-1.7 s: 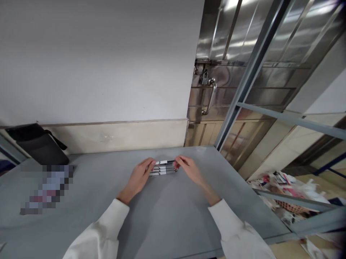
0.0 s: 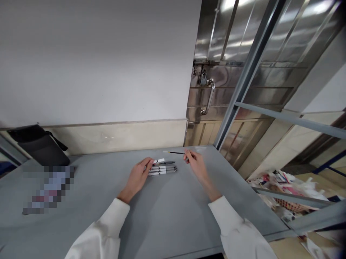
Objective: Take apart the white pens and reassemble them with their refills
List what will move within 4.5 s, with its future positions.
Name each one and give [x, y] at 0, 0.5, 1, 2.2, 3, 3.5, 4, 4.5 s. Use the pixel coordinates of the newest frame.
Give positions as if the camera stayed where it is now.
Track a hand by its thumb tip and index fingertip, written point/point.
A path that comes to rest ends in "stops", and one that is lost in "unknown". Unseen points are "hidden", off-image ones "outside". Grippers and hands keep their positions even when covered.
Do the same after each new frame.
black ink refill: [175, 153] [173, 152] hidden [175, 150] [177, 153] [177, 157] [171, 162] [169, 161]
left hand: [153, 161]/[154, 168] [152, 162]/[153, 168] [151, 162]/[152, 168] [152, 162]/[153, 167] [152, 161]/[152, 168] [152, 161]/[152, 168] [157, 164]/[159, 165] [156, 163]/[158, 160]

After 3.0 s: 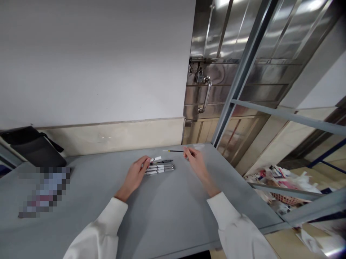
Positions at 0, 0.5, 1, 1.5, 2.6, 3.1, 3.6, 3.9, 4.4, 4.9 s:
white pen: [155, 159] [155, 159] [159, 162] [159, 160] [159, 160] stops
black ink refill: [175, 151] [174, 155] [169, 160] [167, 159] hidden hidden hidden hidden hidden hidden
left hand: [150, 160]/[150, 167] [150, 160]/[150, 167] [155, 163]/[157, 164] [154, 162]/[156, 159] [154, 162]/[157, 160] [156, 164]/[159, 161] stops
right hand: [185, 147]/[185, 158] [184, 148]/[187, 162] [174, 155]/[176, 164] [172, 158]/[172, 162] [170, 158]/[169, 157] [171, 157]/[169, 160] [173, 156]/[169, 158] stops

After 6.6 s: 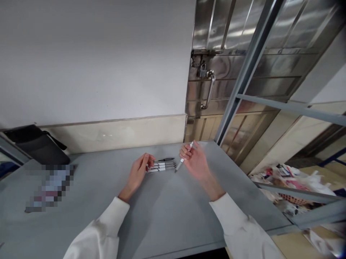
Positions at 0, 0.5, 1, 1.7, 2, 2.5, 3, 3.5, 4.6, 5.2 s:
white pen: [184, 156] [186, 155] [188, 154] [188, 154] [190, 154] [190, 154] [190, 154] [186, 153] [159, 181] [162, 194]
left hand: [149, 154]/[155, 160] [149, 157]/[154, 162] [150, 158]/[155, 164] [151, 159]/[156, 165] [152, 159]/[156, 165] [152, 159]/[156, 166] [152, 159]/[156, 166] [153, 159]/[157, 161] [151, 184]/[154, 180] [152, 200]/[156, 195]
right hand: [192, 141]/[194, 151] [196, 142]/[197, 150] [197, 142]/[199, 149] [198, 141]/[199, 149] [200, 140]/[201, 148] [201, 140]/[201, 147] [200, 141]/[201, 147] [190, 145]/[189, 144] [172, 182]/[170, 181] [173, 191]/[172, 191]

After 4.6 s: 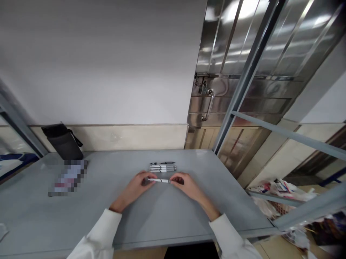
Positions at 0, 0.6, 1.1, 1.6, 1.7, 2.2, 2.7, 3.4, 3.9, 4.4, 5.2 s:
white pen: [161, 181] [163, 191] stops
left hand: [155, 181]/[157, 179] [155, 195]/[158, 191] [156, 191]/[158, 188] [166, 171]/[168, 171] [166, 173]/[168, 170] [164, 169]/[167, 166] [160, 169]/[165, 170] [163, 167]/[164, 167] [162, 167]/[164, 167] [162, 167]/[164, 168] [162, 167]/[167, 165]
right hand: [172, 181]/[171, 181] [173, 189]/[172, 189] [173, 168]/[171, 169] [169, 173]/[168, 172] [169, 172]/[168, 172] [172, 167]/[168, 168] [176, 169]/[169, 171] [168, 168]/[166, 166] [168, 168]/[168, 166] [169, 167]/[168, 166] [171, 165]/[171, 163]

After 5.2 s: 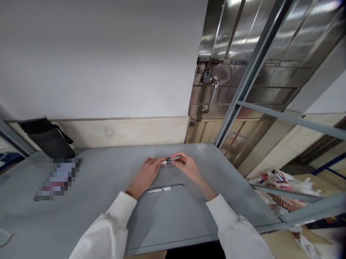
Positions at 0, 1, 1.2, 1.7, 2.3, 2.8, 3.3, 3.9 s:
black ink refill: hidden [170, 159] [170, 159] [171, 158] [176, 149] [175, 150] [176, 153] [175, 155]
right hand: [172, 162]/[172, 159] [180, 156]/[179, 157] [176, 157]/[174, 161] [176, 157]/[175, 162] [186, 150]/[184, 150] [185, 150]/[183, 152] [186, 149]/[185, 158] [187, 149]/[187, 160]

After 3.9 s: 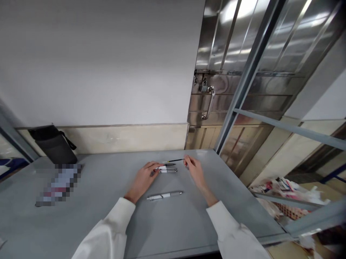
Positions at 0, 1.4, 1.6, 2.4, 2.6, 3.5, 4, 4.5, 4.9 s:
left hand: [160, 169]/[164, 166] [158, 166]/[162, 164] [158, 166]/[163, 164] [158, 166]/[161, 170] [159, 166]/[161, 173] [158, 165]/[161, 171] [161, 169]/[164, 167] stops
right hand: [186, 155]/[186, 166] [189, 155]/[189, 165] [190, 154]/[190, 165] [191, 154]/[190, 164] [191, 154]/[190, 164] [188, 154]/[188, 165] [175, 162]/[175, 168] [174, 164]/[173, 168] [182, 159]/[180, 158]

